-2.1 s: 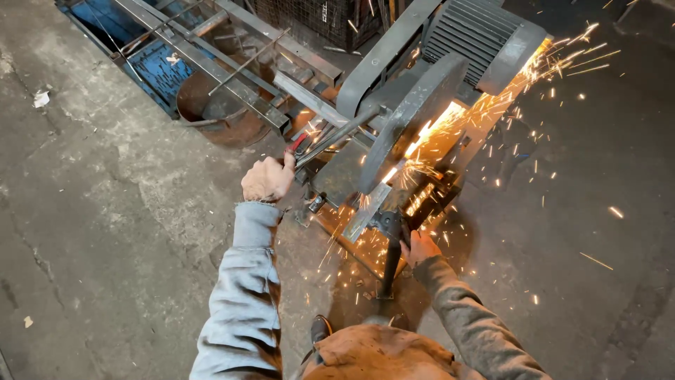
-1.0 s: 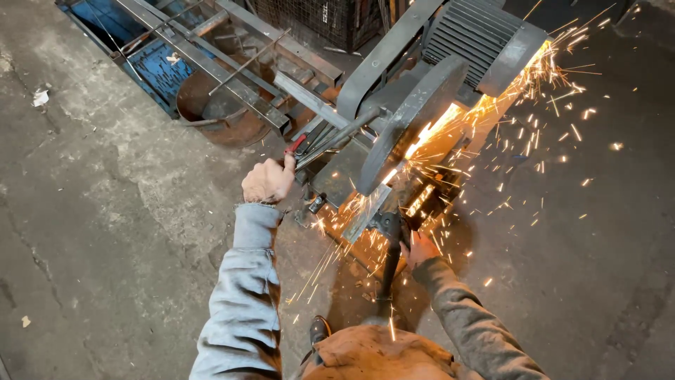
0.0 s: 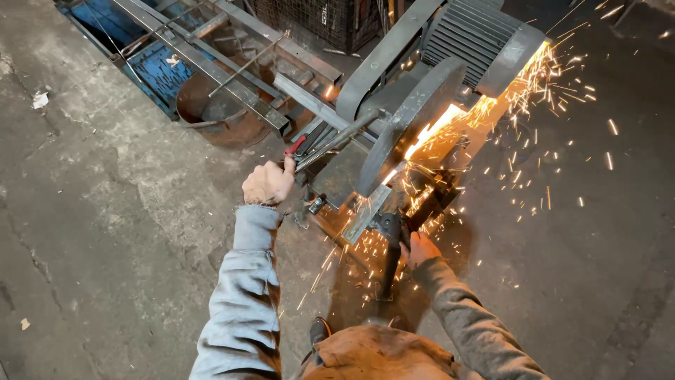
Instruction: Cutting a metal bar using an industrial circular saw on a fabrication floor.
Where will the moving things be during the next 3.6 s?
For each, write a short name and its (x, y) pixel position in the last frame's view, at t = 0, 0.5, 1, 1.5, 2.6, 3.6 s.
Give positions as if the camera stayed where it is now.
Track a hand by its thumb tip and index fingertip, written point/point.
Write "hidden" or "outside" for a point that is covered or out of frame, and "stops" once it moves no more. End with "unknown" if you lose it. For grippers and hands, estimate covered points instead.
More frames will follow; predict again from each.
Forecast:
dark-handled pliers: (405, 234) (406, 234) (412, 230) (430, 203) (439, 184) (459, 195)
right hand: (400, 243)/(412, 239) (401, 243)/(412, 239) (410, 239)/(417, 235) (429, 215)/(435, 207) (438, 189)/(439, 190) (460, 202)/(453, 201)

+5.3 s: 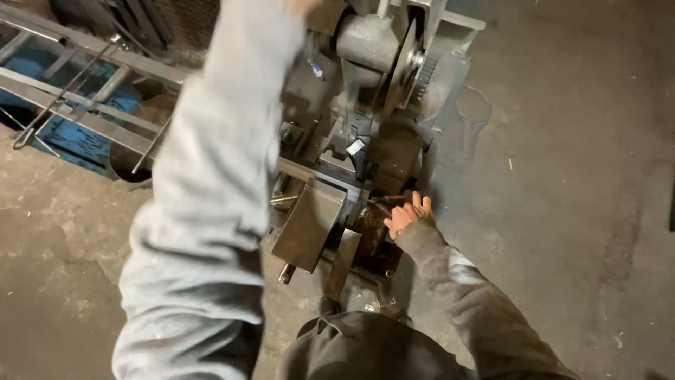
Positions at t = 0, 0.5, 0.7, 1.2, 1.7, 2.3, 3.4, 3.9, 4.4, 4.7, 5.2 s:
dark-handled pliers: (392, 203) (389, 206) (392, 202) (402, 181) (384, 150) (378, 147) (465, 238) (462, 244) (459, 250) stops
steel vise screw handle: (286, 274) (286, 274) (286, 274) (286, 274) (286, 274) (286, 274) (290, 260) (290, 252) (289, 249) (296, 260) (287, 249)
small square metal offcut: (365, 196) (362, 202) (364, 194) (380, 167) (359, 144) (357, 144) hidden hidden hidden hidden hidden
right hand: (387, 220)/(400, 222) (382, 223)/(394, 222) (383, 218)/(396, 218) (401, 193)/(413, 190) (384, 167)/(395, 163) (377, 166)/(385, 163) (459, 246)/(464, 245) (461, 255)/(467, 254) (459, 263)/(461, 261) (461, 265)/(465, 264) (459, 267)/(466, 267)

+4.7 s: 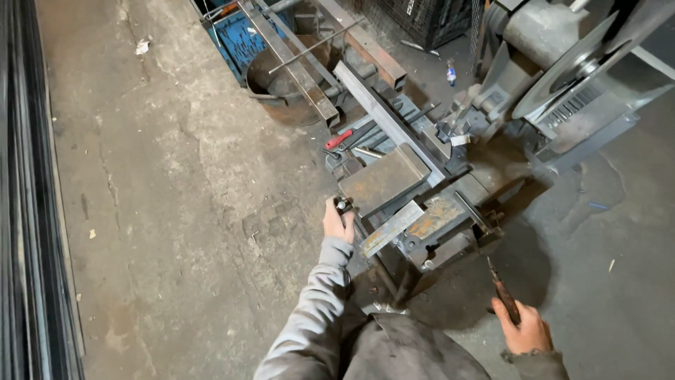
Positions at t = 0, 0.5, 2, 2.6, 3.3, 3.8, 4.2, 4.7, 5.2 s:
dark-handled pliers: (503, 293) (499, 292) (470, 317) (471, 314) (481, 323) (479, 320) (477, 319) (476, 321) (471, 290)
grey square metal bar: (389, 120) (389, 120) (356, 114) (359, 115) (358, 111) (360, 108) (360, 107) (359, 104) (348, 92)
steel vise screw handle: (343, 205) (337, 203) (301, 163) stops
left hand: (348, 205)/(339, 194) (328, 193)/(337, 203) (366, 117)/(358, 125) (370, 117)/(362, 126) (365, 114)/(357, 124) (366, 115)/(357, 124) (366, 116)/(355, 125) (362, 113)/(348, 120) (282, 178)/(302, 198)
right hand: (496, 300)/(500, 305) (493, 303)/(500, 309) (458, 318)/(459, 327) (457, 317)/(459, 326) (468, 323)/(468, 333) (468, 321)/(469, 331) (466, 320)/(468, 334) (465, 321)/(467, 334) (460, 294)/(465, 303)

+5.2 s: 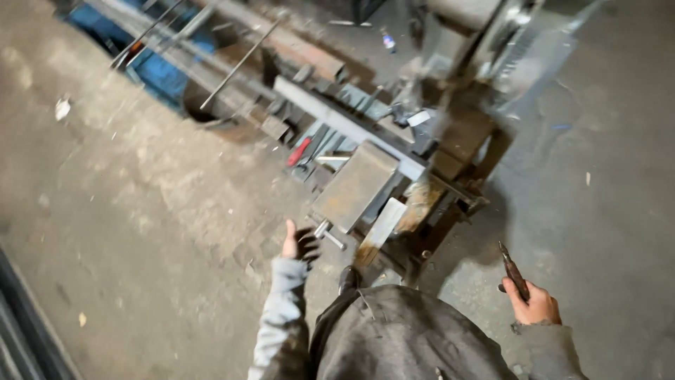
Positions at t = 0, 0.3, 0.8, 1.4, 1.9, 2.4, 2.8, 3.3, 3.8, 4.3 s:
grey chop saw head with lever: (496, 21) (496, 21) (496, 21) (496, 21) (496, 21) (496, 21) (498, 5) (451, 90) (430, 110) (444, 110)
dark-handled pliers: (514, 272) (509, 269) (506, 270) (501, 265) (495, 271) (504, 291) (518, 362) (503, 303) (497, 290) (498, 301)
steel vise screw handle: (327, 232) (327, 232) (318, 223) (319, 216) (318, 223) (327, 234) stops
left hand: (287, 217)/(313, 228) (268, 235)/(304, 229) (317, 210)/(325, 207) (308, 212)/(323, 213) (306, 215)/(326, 221) (329, 4)/outside outside (200, 123)/(253, 139) (250, 196)/(259, 176) (305, 167)/(293, 180)
right hand: (505, 281)/(510, 285) (502, 280)/(507, 283) (499, 277)/(504, 279) (497, 278)/(501, 277) (490, 280)/(495, 284) (514, 293)/(500, 302) (521, 361)/(507, 365) (505, 307)/(497, 322) (498, 295)/(490, 305) (504, 306)/(496, 314)

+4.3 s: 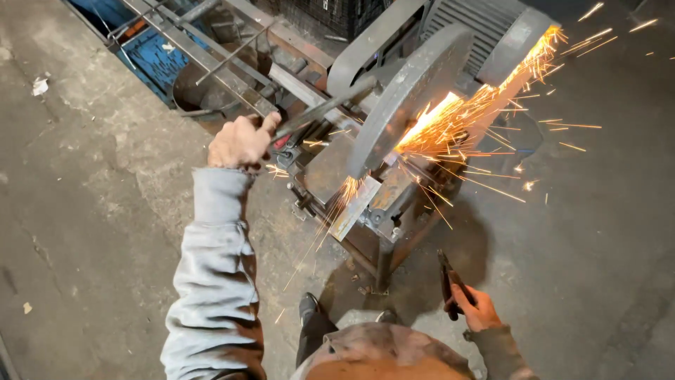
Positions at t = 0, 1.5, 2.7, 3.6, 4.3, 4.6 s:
dark-handled pliers: (450, 283) (432, 287) (425, 281) stops
left hand: (278, 112)/(265, 130) (283, 120)/(275, 137) (278, 124)/(270, 144) stops
right hand: (455, 287)/(448, 296) (439, 288)/(429, 299) (432, 279)/(424, 285) (433, 281)/(424, 287) (433, 274)/(425, 279) (431, 274)/(424, 280)

